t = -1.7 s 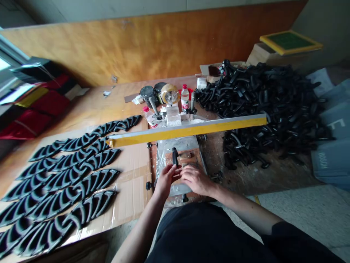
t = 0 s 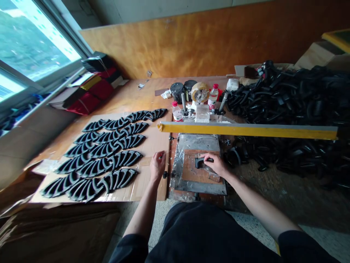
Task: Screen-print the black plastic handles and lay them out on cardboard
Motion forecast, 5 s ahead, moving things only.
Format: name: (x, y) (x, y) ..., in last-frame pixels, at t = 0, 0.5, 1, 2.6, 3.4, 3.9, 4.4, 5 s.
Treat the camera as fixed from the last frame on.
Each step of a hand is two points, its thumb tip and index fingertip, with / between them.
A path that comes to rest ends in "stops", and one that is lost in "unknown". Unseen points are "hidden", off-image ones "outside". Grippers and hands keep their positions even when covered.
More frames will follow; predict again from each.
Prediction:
aluminium screen-printing frame: (224, 128) (224, 126) (211, 163) (225, 122) (226, 128) (226, 128) (213, 163) (208, 162)
small wooden squeegee: (202, 113) (202, 113) (202, 113) (202, 113) (202, 113) (202, 113) (202, 113) (207, 171)
black plastic handle: (202, 161) hidden hidden (204, 162) (149, 158) (152, 161) stops
black plastic handle: hidden hidden hidden hidden (232, 153) (200, 161) hidden hidden
left hand: (165, 154)/(165, 153) (167, 124)/(179, 126) (182, 164)/(182, 158) (169, 129)/(181, 128) (158, 162)/(156, 163) (162, 143)/(162, 146) (178, 155)/(182, 154) (184, 165)/(182, 159)
right hand: (206, 161)/(204, 162) (192, 172)/(188, 158) (234, 142)/(233, 137) (218, 148)/(221, 150) (237, 154)/(236, 149) (202, 163)/(197, 161) (237, 143)/(233, 142) (213, 167)/(206, 170)

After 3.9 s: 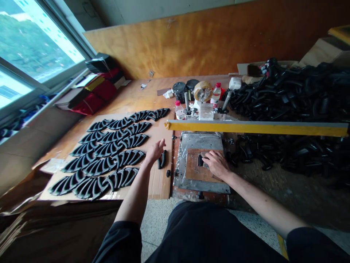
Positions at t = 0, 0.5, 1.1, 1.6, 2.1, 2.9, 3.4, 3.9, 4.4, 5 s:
aluminium screen-printing frame: (230, 126) (217, 162) (211, 160) (211, 160) (229, 119) (230, 124) (230, 124) (218, 159) (211, 160) (211, 160)
small wooden squeegee: (206, 112) (206, 112) (211, 170) (205, 149) (205, 110) (205, 110) (205, 110) (205, 110) (204, 157) (209, 166)
black plastic handle: (203, 160) hidden hidden hidden (208, 160) (146, 166) (154, 162) stops
black plastic handle: hidden hidden hidden hidden hidden (235, 158) (202, 161) hidden hidden hidden
left hand: (165, 143)/(166, 145) (182, 154)/(186, 152) (188, 164)/(185, 159) (188, 163)/(185, 157) (174, 127)/(184, 125) (155, 166)/(156, 170) unknown
right hand: (205, 162)/(200, 160) (241, 142)/(237, 141) (216, 166)/(209, 169) (205, 155)/(200, 149) (222, 150)/(225, 150) (237, 157)/(233, 158) (203, 163)/(206, 162) unknown

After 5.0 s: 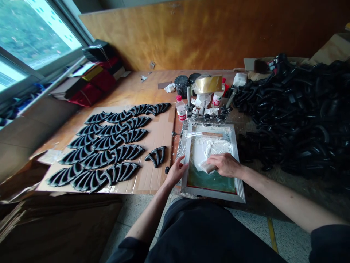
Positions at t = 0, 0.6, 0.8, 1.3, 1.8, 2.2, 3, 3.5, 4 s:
aluminium screen-printing frame: (211, 159) (233, 121) (234, 123) (234, 123) (234, 123) (234, 121) (228, 127) (231, 124) (231, 124)
small wooden squeegee: (209, 166) (208, 108) (208, 108) (208, 108) (208, 108) (208, 108) (208, 108) (205, 136) (213, 164)
black plastic handle: hidden (207, 160) (204, 158) (144, 165) (146, 164) stops
black plastic handle: hidden hidden hidden (237, 161) (204, 159) (201, 160) (208, 158) hidden hidden
left hand: (187, 164)/(185, 157) (175, 124)/(185, 122) (193, 144)/(198, 146) (152, 162)/(157, 169) (157, 151)/(155, 160) (175, 119)/(184, 124) (180, 123)/(189, 126) (188, 161)/(185, 152) (187, 161)/(185, 155)
right hand: (211, 166)/(206, 166) (220, 147)/(223, 150) (209, 160)/(212, 161) (242, 161)/(234, 159) (205, 160)/(206, 161) (202, 160)/(196, 159) (227, 160)/(225, 155) (208, 138)/(207, 127) (214, 163)/(209, 166)

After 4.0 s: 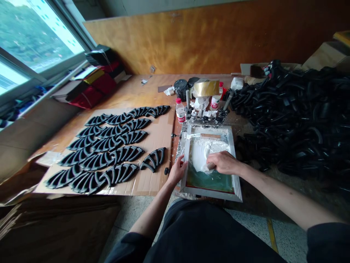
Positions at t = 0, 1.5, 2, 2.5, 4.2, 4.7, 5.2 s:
aluminium screen-printing frame: (210, 160) (210, 160) (210, 160) (210, 160) (210, 160) (210, 160) (217, 157)
small wooden squeegee: (211, 164) (205, 112) stops
black plastic handle: (162, 155) (162, 155) (162, 155) (162, 155) (163, 119) stops
black plastic handle: (158, 157) (158, 157) (158, 157) (158, 157) (157, 119) (161, 121) (161, 121)
black plastic handle: (154, 159) (154, 159) (154, 159) (154, 159) (151, 118) (156, 122) (156, 122)
black plastic handle: (147, 164) (147, 164) (147, 164) (147, 164) (148, 121) (152, 124) (152, 124)
black plastic handle: hidden (169, 167) (142, 172) (143, 172) (144, 125) (148, 125) (148, 125)
black plastic handle: hidden hidden (239, 148) (201, 159) hidden (196, 158) hidden
left hand: (186, 162)/(184, 156) (171, 167)/(172, 171) (150, 169)/(153, 173) (150, 170)/(149, 174) (161, 129)/(158, 122) (171, 129)/(174, 128) (182, 146)/(186, 145)
right hand: (213, 163)/(207, 167) (225, 154)/(222, 152) (235, 150)/(234, 146) (203, 163)/(199, 162) (161, 128)/(161, 125) (195, 164)/(192, 152) (242, 144)/(238, 142)

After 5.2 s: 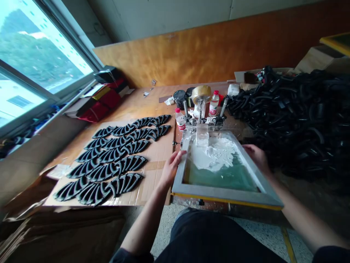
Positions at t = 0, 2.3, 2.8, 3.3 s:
aluminium screen-printing frame: (217, 162) (219, 132) (219, 132) (216, 164)
black plastic handle: hidden (251, 151) (205, 168) hidden
right hand: (240, 148)/(236, 146) (258, 151)/(252, 150) (206, 168)/(207, 168) (229, 147)/(229, 148)

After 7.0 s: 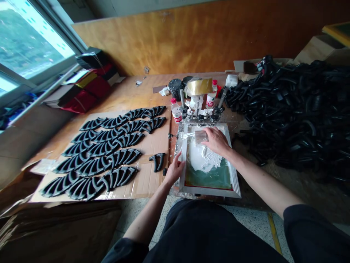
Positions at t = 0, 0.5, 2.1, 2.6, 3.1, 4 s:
small wooden squeegee: (201, 137) (205, 159) (203, 110) (203, 110) (203, 110) (199, 162)
black plastic handle: hidden hidden (234, 140) (200, 158) hidden hidden
right hand: (205, 141)/(205, 134) (210, 161)/(203, 163) (232, 139)/(235, 140) (207, 159)/(199, 158) (235, 141)/(232, 137) (209, 160)/(202, 161)

